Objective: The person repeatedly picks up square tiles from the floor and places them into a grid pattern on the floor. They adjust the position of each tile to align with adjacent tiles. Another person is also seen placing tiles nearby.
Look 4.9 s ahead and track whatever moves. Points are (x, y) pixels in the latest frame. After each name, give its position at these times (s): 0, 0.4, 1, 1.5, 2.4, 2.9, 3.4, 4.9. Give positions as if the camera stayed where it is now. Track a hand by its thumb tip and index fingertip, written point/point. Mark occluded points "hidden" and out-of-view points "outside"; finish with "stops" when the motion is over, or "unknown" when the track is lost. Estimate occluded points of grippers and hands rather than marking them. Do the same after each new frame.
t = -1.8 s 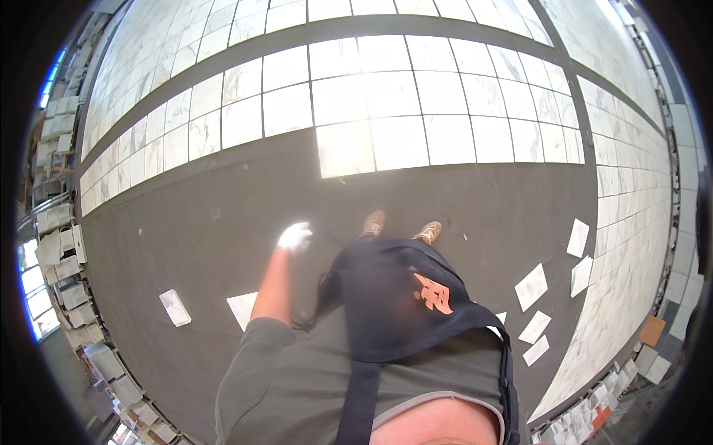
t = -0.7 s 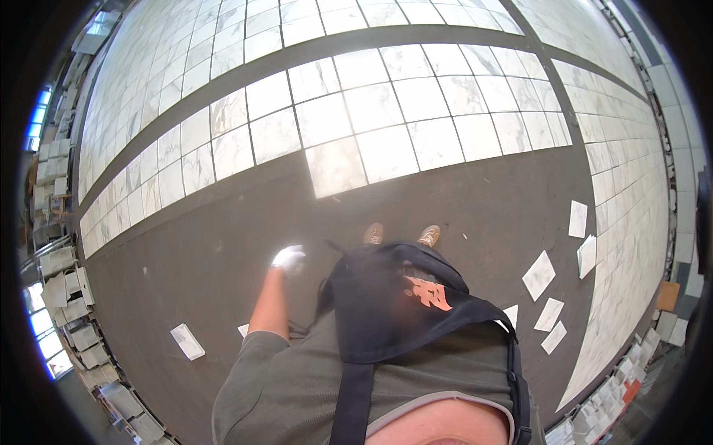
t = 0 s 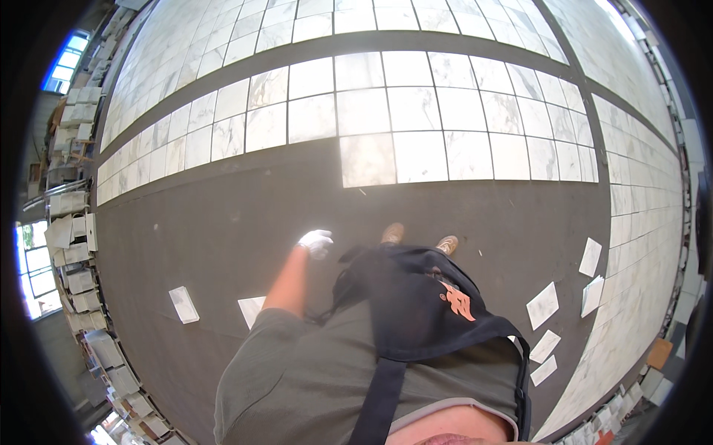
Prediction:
left hand: (330, 241)/(332, 235) (328, 247)/(329, 240) (366, 220)/(364, 220) (437, 241)/(434, 239) (577, 240)/(575, 235) (587, 262)/(585, 260) (590, 250)/(587, 248) (601, 288)/(597, 280)
right hand: (476, 327)/(480, 320) (472, 335)/(477, 328) (438, 345)/(445, 340) (417, 377)/(419, 375) (469, 366)/(465, 365) (533, 375)/(530, 373) (578, 360)/(574, 360) (591, 321)/(586, 321)

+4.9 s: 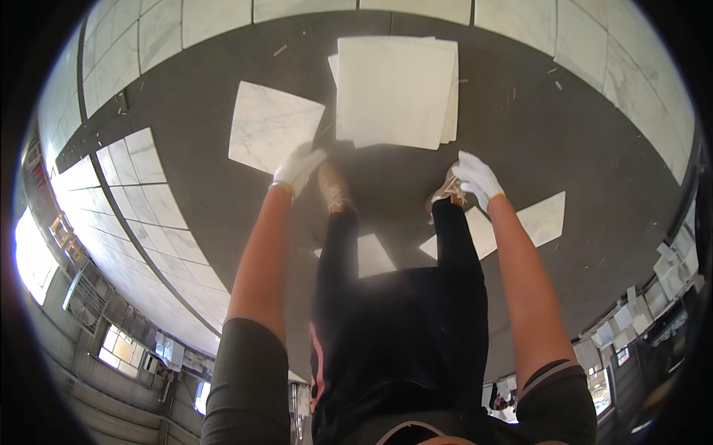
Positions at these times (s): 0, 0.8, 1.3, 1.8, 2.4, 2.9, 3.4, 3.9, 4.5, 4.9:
plain white square tile: (394, 91) (396, 103) (360, 193) (292, 205) (309, 220) (292, 269) (251, 321) (306, 343) (364, 367) (358, 379)
white tile with small dark marks: hidden hidden (401, 89) (401, 89) (410, 95) (361, 111) (443, 243) (502, 238) (297, 256) (215, 258)
left hand: (322, 159)/(308, 149) (360, 135)/(355, 137) (346, 249)/(349, 243) (280, 274)/(289, 270) (291, 286)/(298, 278) (272, 328)/(275, 326) (265, 350)/(266, 348) (327, 360)/(329, 350) (362, 373)/(358, 361) (355, 383)/(352, 376)
right hand: (459, 170)/(461, 155) (449, 120)/(448, 127) (427, 186)/(427, 187) (452, 138)/(466, 135) (445, 120)/(457, 123) (385, 162)/(399, 166) (498, 281)/(505, 266) (554, 264)/(559, 246) (213, 255)/(213, 229) (176, 299)/(172, 281)

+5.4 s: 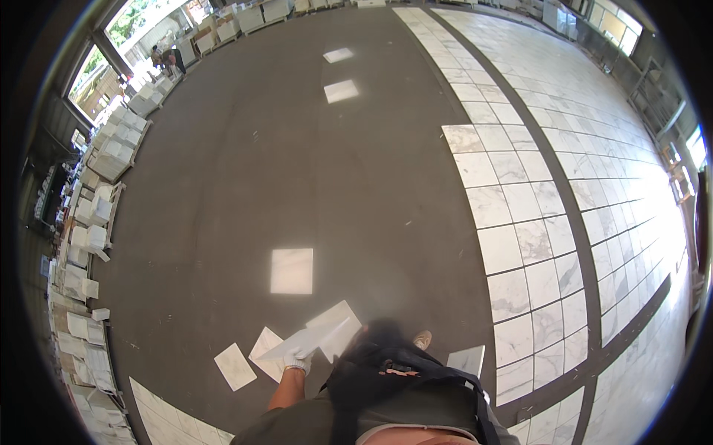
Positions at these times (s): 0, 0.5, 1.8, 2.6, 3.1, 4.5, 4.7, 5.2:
plain white square tile: (303, 340) (301, 306) (312, 108) (363, 46) (395, 45) (427, 74) (430, 85) (444, 111)
white tile with small dark marks: (466, 364) (476, 310) (444, 133) (412, 133) (398, 121) (378, 148) stops
left hand: (296, 343)/(302, 339) (286, 304)/(293, 300) (301, 110)/(304, 113) (352, 44)/(352, 46) (382, 39)/(384, 42) (421, 56)/(421, 60) (421, 68)/(423, 72) (432, 98)/(432, 101)
right hand: (464, 394)/(468, 395) (483, 310)/(485, 314) (436, 110)/(439, 113) (413, 111)/(417, 117) (394, 102)/(396, 108) (419, 92)/(417, 95) (428, 102)/(424, 105) (449, 124)/(446, 127)

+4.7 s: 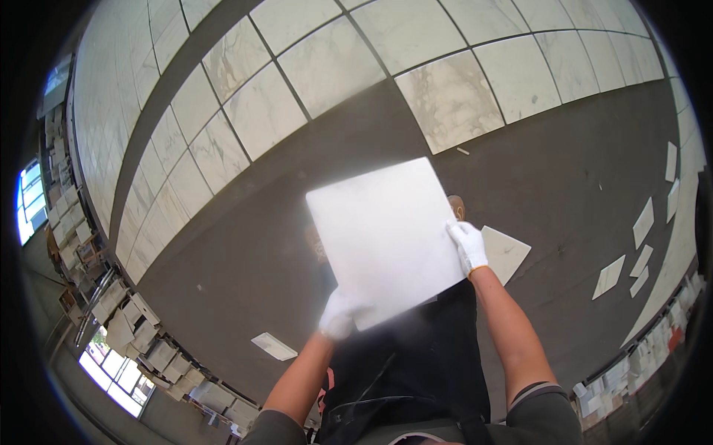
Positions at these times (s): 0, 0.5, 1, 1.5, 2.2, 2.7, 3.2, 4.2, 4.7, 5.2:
plain white square tile: (385, 238) (371, 158) (368, 142) (369, 140) (369, 139) (369, 137) (368, 136) (368, 137) (370, 139) (373, 135)
left hand: (369, 301)/(367, 286) (360, 199)/(358, 195) (360, 179)/(357, 174) (362, 175)/(359, 177) (358, 176)/(356, 176) (348, 174)/(340, 177) (350, 170)/(340, 173) (352, 162)/(345, 169) (351, 170)/(343, 171) (350, 209)/(346, 205)
right hand: (448, 226)/(447, 229) (426, 142)/(428, 144) (419, 126)/(421, 125) (419, 126)/(422, 127) (420, 132)/(416, 127) (410, 129)/(418, 128) (414, 123)/(420, 115) (415, 129)/(422, 122) (421, 134)/(419, 122) (420, 170)/(425, 154)

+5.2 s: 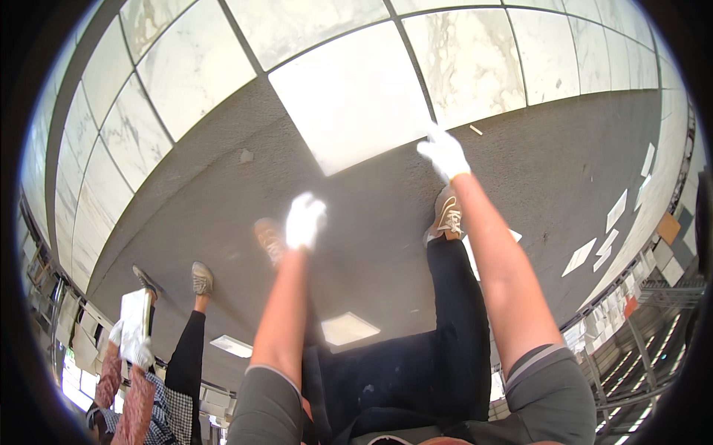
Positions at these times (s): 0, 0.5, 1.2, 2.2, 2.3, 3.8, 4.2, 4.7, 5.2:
left hand: (319, 204)/(311, 196) (359, 325)/(352, 310) (276, 396)/(272, 385) (244, 407)/(238, 398) (228, 409)/(223, 395) (452, 396)/(451, 393) (466, 406)/(469, 403) (414, 422)/(411, 413) (433, 410)/(431, 406)
right hand: (419, 149)/(423, 127) (373, 311)/(371, 295) (449, 351)/(447, 324) (502, 396)/(506, 369) (487, 401)/(490, 377) (441, 403)/(431, 371) (390, 428)/(380, 400) (474, 359)/(464, 347) (451, 392)/(445, 376)

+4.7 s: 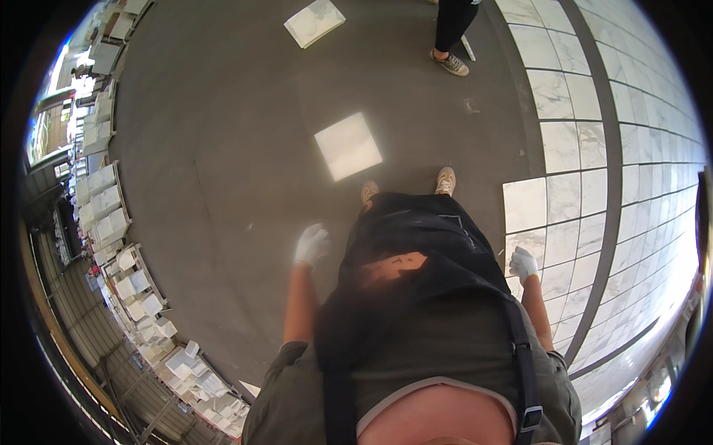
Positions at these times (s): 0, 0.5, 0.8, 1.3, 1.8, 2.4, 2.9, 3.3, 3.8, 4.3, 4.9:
white tile with grey patch: (314, 22) (314, 22) (314, 22) (314, 22) (314, 22) (314, 22) (314, 22) (314, 22) (314, 22) (309, 28) (297, 16)
left hand: (322, 233)/(320, 227) (272, 251)/(273, 246) (257, 228)/(257, 227) (270, 212)/(271, 206) (264, 240)/(264, 234) (259, 169)/(263, 167) (250, 157)/(256, 155) (214, 112)/(218, 113) (256, 49)/(258, 50) (302, 45)/(304, 49) (281, 38)/(284, 40)
right hand: (513, 254)/(514, 248) (430, 258)/(437, 249) (418, 284)/(423, 281) (424, 293)/(429, 287) (456, 246)/(461, 238) (363, 198)/(373, 194) (328, 148)/(340, 146) (334, 91)/(347, 91) (330, 20)/(341, 21) (342, 24)/(355, 23) (318, 18)/(322, 24)

